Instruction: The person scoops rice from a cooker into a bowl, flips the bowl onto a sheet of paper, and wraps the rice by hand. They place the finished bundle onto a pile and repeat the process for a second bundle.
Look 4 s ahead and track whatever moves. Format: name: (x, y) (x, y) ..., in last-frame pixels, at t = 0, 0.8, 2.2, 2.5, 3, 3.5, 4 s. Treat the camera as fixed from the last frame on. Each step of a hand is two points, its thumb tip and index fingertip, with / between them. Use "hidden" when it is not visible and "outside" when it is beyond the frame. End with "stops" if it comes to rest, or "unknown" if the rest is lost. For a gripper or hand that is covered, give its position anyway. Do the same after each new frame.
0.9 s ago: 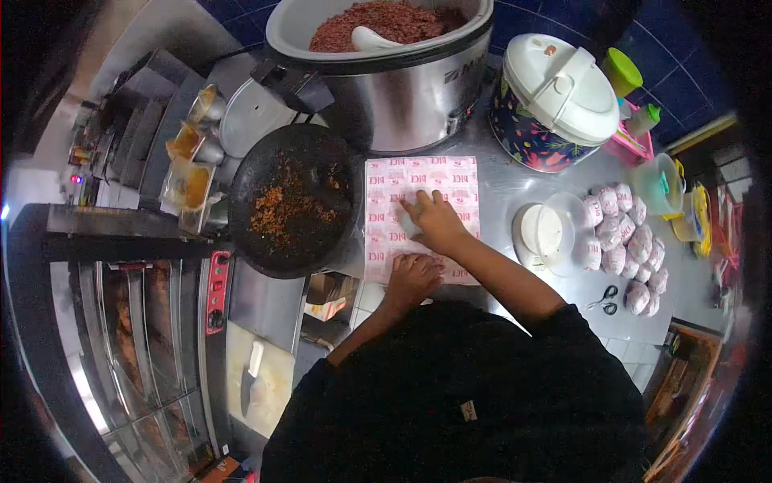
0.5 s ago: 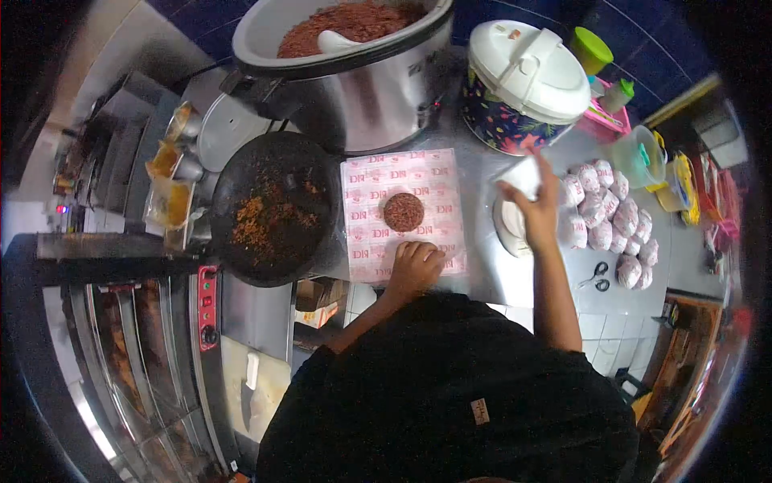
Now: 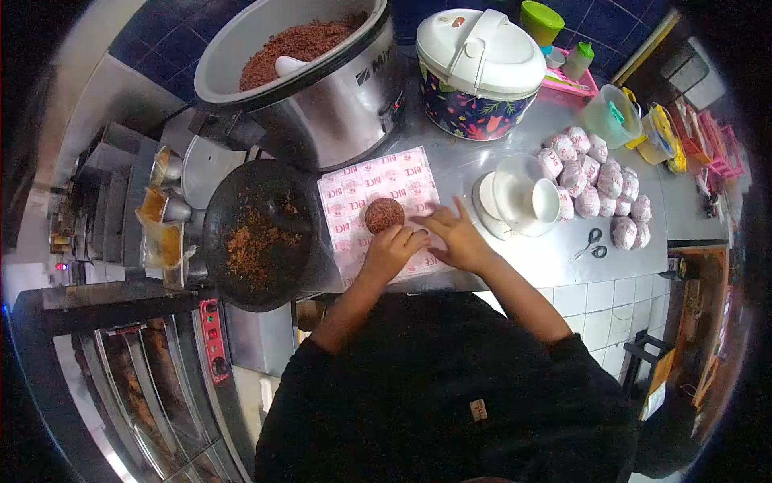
pink printed wrapping paper sheet: (382, 217) (392, 242) (390, 233) (388, 231) (386, 232) (385, 244) (391, 257)
round mound of red rice: (384, 216) (388, 243) (387, 240) hidden hidden hidden hidden
left hand: (415, 243)/(420, 232) (353, 259)/(353, 254) (395, 266)/(394, 249) (396, 266)/(394, 247) (399, 267)/(400, 246) (401, 270)/(398, 249) (396, 271)/(394, 256)
right hand: (439, 242)/(426, 219) (434, 236)/(435, 239) (399, 211)/(404, 181) (397, 215)/(395, 191) (387, 208)/(387, 189) (400, 226)/(395, 221) (408, 271)/(401, 257)

